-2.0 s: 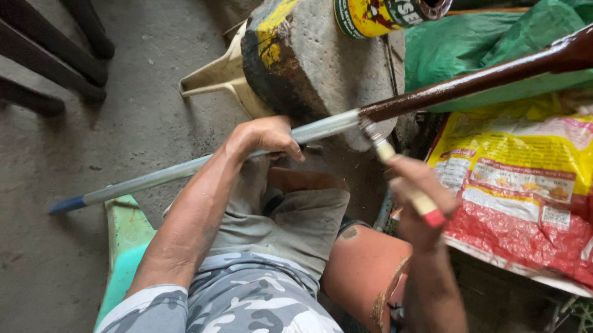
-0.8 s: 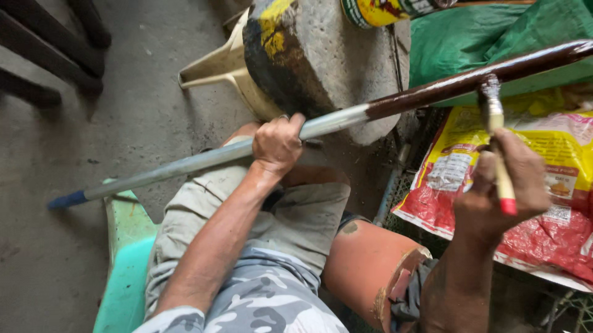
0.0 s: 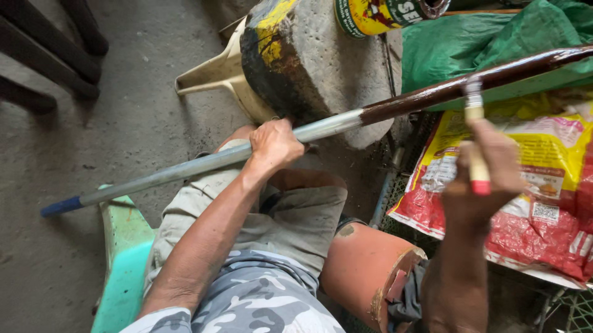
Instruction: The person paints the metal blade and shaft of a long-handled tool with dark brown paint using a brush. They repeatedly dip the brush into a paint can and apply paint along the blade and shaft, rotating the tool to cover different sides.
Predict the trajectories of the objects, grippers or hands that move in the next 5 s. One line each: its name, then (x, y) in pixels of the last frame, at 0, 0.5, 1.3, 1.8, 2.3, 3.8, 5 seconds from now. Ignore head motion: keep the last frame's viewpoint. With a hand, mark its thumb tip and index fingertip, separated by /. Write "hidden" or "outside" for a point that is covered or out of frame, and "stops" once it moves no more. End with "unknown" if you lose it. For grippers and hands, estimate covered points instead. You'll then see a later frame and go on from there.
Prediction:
paintbrush with red-tipped handle: (476, 135) (456, 142) (494, 134) (422, 152) (394, 146) (460, 130) (374, 165)
left hand: (293, 140)/(289, 134) (291, 128)/(291, 126) (287, 142)/(285, 136) (288, 142)/(291, 136) (293, 130)/(293, 126) (302, 132)/(293, 125) (293, 135)/(292, 129)
right hand: (465, 140)/(475, 120) (446, 144)/(449, 130) (484, 140)/(488, 123) (415, 152)/(418, 138) (387, 151)/(393, 133) (452, 133)/(456, 118) (374, 170)/(376, 153)

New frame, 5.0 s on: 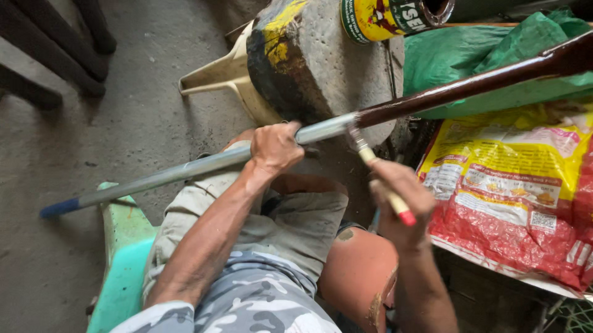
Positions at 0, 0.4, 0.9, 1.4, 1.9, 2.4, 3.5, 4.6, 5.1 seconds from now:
paintbrush with red-tipped handle: (379, 174) (470, 142) (456, 148) (380, 163) (406, 155) (377, 153) (450, 157) (396, 167) (440, 162)
left hand: (298, 142)/(298, 136) (297, 133)/(299, 132) (301, 153)/(288, 144) (300, 143)/(299, 136) (300, 136)/(299, 132) (298, 130)/(299, 129) (301, 145)/(297, 138) (306, 137)/(305, 128) (302, 147)/(304, 138)
right hand: (379, 178)/(381, 162) (454, 145)/(463, 131) (452, 150)/(453, 137) (376, 166)/(379, 148) (405, 154)/(408, 142) (373, 156)/(377, 137) (437, 158)/(446, 145) (395, 171)/(399, 157) (434, 164)/(437, 150)

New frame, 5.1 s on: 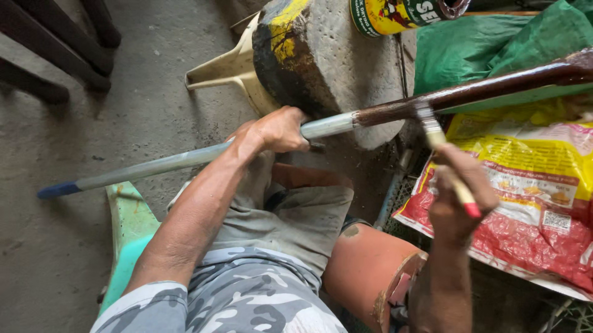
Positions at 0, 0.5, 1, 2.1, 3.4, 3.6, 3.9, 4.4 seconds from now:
paintbrush with red-tipped handle: (446, 159) (375, 171) (405, 159) (417, 164) (400, 165) (360, 176) (442, 163) (446, 173)
left hand: (303, 144)/(306, 135) (310, 146)/(310, 121) (317, 142)/(311, 117) (297, 136)/(300, 130) (306, 142)/(302, 121) (308, 140)/(305, 118) (308, 135)/(301, 111) (302, 136)/(304, 127)
right hand: (438, 162)/(442, 146) (373, 175)/(376, 161) (401, 165)/(405, 151) (408, 164)/(412, 149) (394, 171)/(399, 156) (360, 183)/(362, 167) (433, 165)/(441, 153) (444, 180)/(451, 169)

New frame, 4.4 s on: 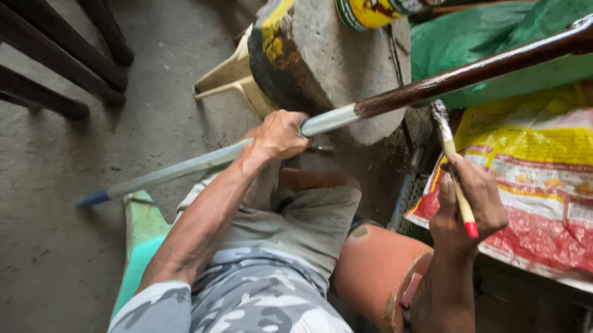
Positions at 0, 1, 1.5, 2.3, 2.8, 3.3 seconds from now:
paintbrush with red-tipped handle: (453, 165) (424, 153) (415, 154) outside outside outside
right hand: (450, 172)/(459, 160) (415, 158)/(421, 141) (417, 161)/(420, 148) outside outside outside

